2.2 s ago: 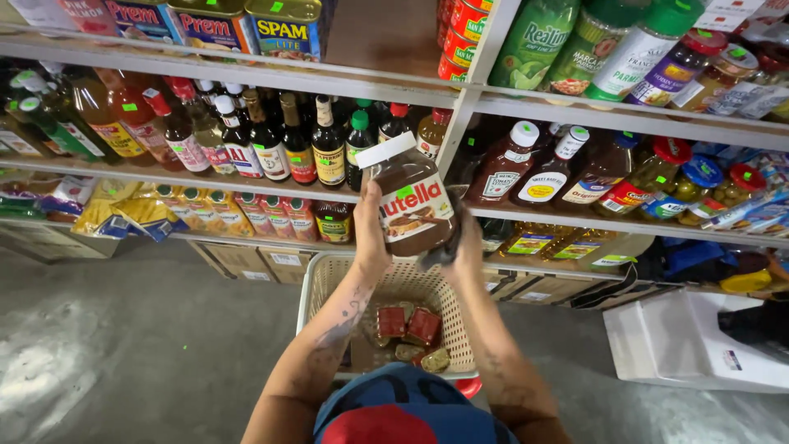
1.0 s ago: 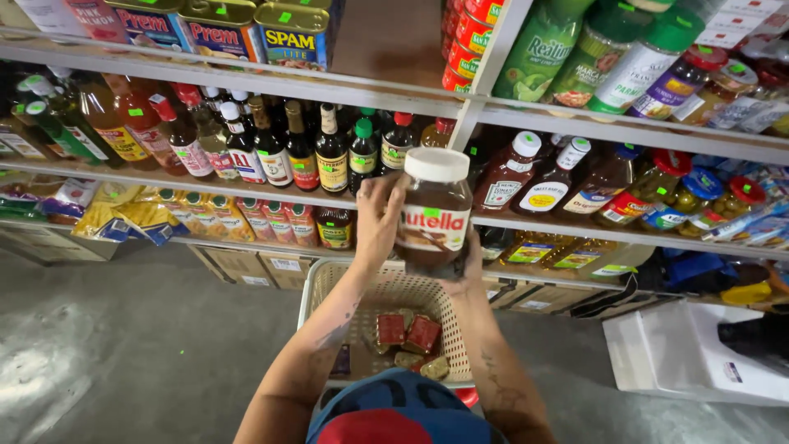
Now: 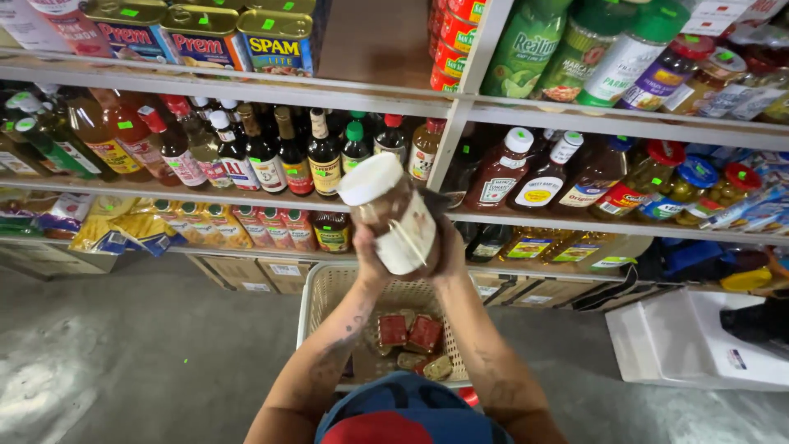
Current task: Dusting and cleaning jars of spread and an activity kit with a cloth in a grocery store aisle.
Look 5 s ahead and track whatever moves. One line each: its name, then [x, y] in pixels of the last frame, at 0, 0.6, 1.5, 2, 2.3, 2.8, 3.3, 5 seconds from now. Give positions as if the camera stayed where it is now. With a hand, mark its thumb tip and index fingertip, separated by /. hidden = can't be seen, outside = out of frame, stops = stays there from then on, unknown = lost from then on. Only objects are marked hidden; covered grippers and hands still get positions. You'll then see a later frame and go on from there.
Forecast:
Nutella jar with white lid: [393, 218] [408, 243] [404, 200] [409, 208] [410, 199] [385, 190] [393, 208] [405, 237]
gray cleaning cloth: [441, 203] [404, 213] [429, 227] [461, 172] [375, 210] [412, 215] [431, 186] [391, 192]
left hand: [352, 213]/[382, 185] [430, 271]/[403, 187] [397, 200]/[370, 166] [393, 186]/[386, 182] [402, 215]/[383, 193] [337, 179]/[376, 177] [341, 185]/[373, 186] [384, 232]/[396, 199]
right hand: [433, 204]/[415, 204] [409, 202]/[394, 178] [393, 250]/[433, 208] [442, 202]/[433, 190] [380, 218]/[385, 192] [408, 229]/[416, 205] [443, 200]/[456, 189] [392, 190]/[395, 153]

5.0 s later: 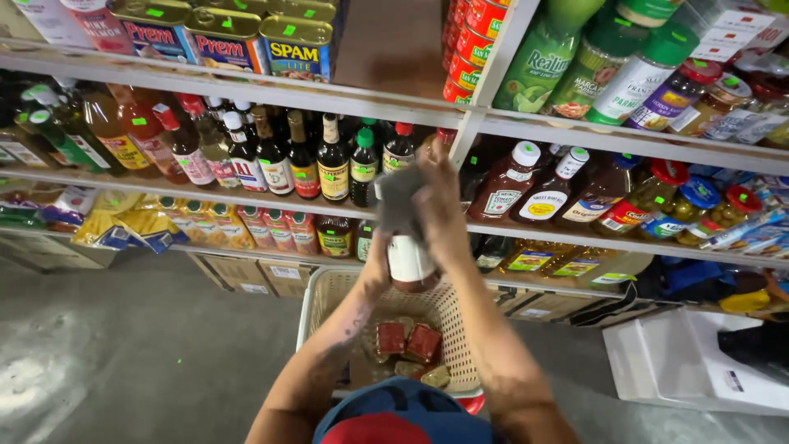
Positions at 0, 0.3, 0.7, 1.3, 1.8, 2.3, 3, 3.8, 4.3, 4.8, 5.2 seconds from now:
Nutella jar with white lid: [411, 244] [394, 214] [414, 240] [417, 174] outside outside outside outside outside outside outside
gray cleaning cloth: [399, 200] [441, 220] [415, 208] [436, 233] outside outside outside outside outside outside outside
left hand: [391, 238]/[403, 206] [408, 236]/[373, 173] [432, 272]/[416, 201] [447, 205]/[383, 131] outside outside outside outside outside outside outside
right hand: [401, 198]/[405, 161] [457, 204]/[439, 206] [416, 189]/[408, 188] [410, 249]/[451, 174] outside outside outside outside outside outside outside

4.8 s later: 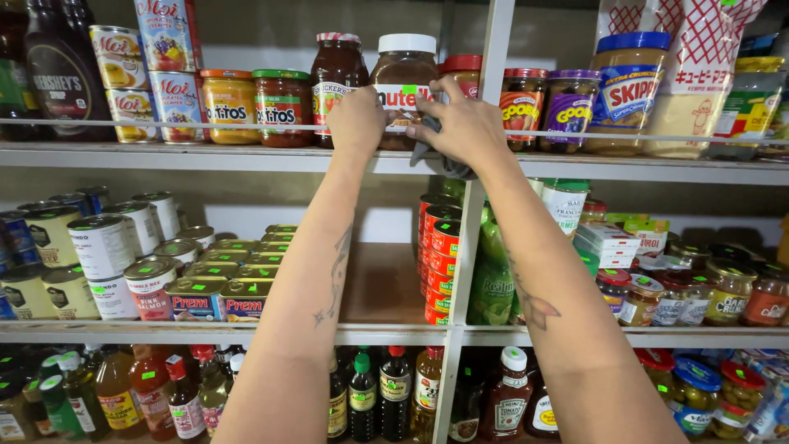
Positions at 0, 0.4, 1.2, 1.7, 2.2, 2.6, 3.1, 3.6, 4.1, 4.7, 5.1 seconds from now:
gray cleaning cloth: [441, 150] [443, 153] [441, 153] [451, 171] [482, 393] outside outside outside outside outside outside
left hand: [390, 115]/[373, 112] [387, 118]/[372, 112] [387, 120]/[371, 115] [394, 130]/[372, 121] [377, 348]/[369, 347] outside outside outside outside outside outside
right hand: [405, 131]/[421, 104] [403, 140]/[421, 107] [403, 148]/[418, 117] [420, 149]/[430, 122] [471, 353]/[486, 358] outside outside outside outside outside outside

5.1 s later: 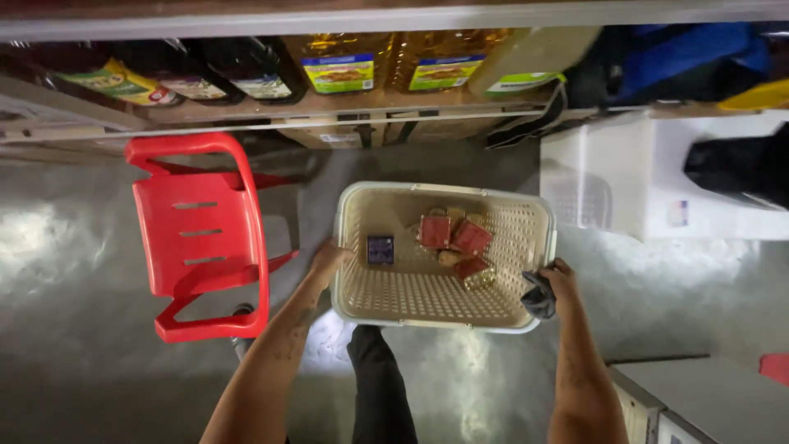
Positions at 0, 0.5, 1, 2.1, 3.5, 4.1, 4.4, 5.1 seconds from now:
gray cleaning cloth: [538, 296] [521, 277] [320, 358] [310, 332] hidden hidden hidden hidden
cream plastic basket with small packs: [444, 257] [430, 246] [423, 235] [423, 235] hidden hidden hidden hidden
red plastic chair: [200, 234] [200, 234] [194, 233] [189, 280] hidden hidden hidden hidden
left hand: [345, 262]/[347, 262] [347, 245]/[330, 235] [227, 285]/[214, 272] [138, 302]/[122, 296] unknown
right hand: [537, 271]/[541, 270] [518, 252]/[524, 251] [313, 324]/[313, 311] [308, 303]/[333, 293] unknown

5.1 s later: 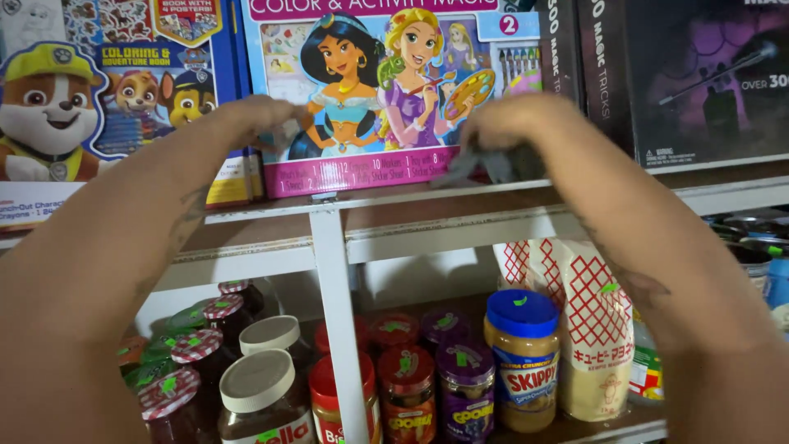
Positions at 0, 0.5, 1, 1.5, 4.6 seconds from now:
gray cleaning cloth: [487, 164] [582, 137] [579, 135] [585, 141] [780, 436]
Disney Princess activity kit box: [397, 92] [395, 93] [400, 57] [386, 63] [384, 325]
left hand: [311, 115]/[279, 118] [303, 75]/[250, 87] [290, 78]/[243, 89] [245, 59]/[233, 78] [12, 406]/outside
right hand: [498, 144]/[471, 152] [591, 102]/[607, 39] [593, 104]/[579, 49] [596, 99]/[583, 61] [754, 317]/[755, 333]

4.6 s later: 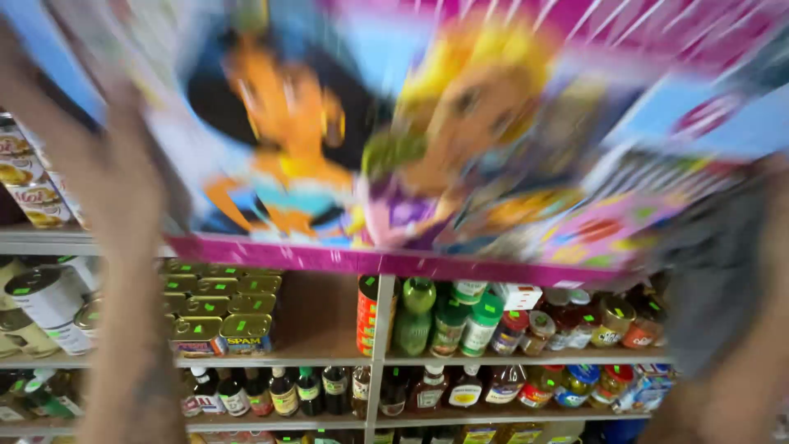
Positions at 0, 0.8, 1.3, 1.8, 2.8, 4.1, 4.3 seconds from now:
gray cleaning cloth: [715, 271] [563, 310] [552, 310] [558, 308] [250, 48] [616, 130] [518, 248]
Disney Princess activity kit box: [419, 130] [428, 166] [421, 198] [429, 196] [467, 207] [397, 204] [396, 209]
left hand: [122, 91]/[49, 66] [243, 227]/[206, 202] [422, 265]/[391, 221] [461, 260]/[429, 199] [436, 265]/[433, 229] [458, 268]/[425, 215] [459, 276]/[423, 218]
right hand: [750, 176]/[741, 197] [606, 233]/[652, 206] [596, 240]/[634, 203] [589, 243]/[651, 229] [247, 50]/[270, 41] [568, 162]/[600, 128] [506, 241]/[546, 207]

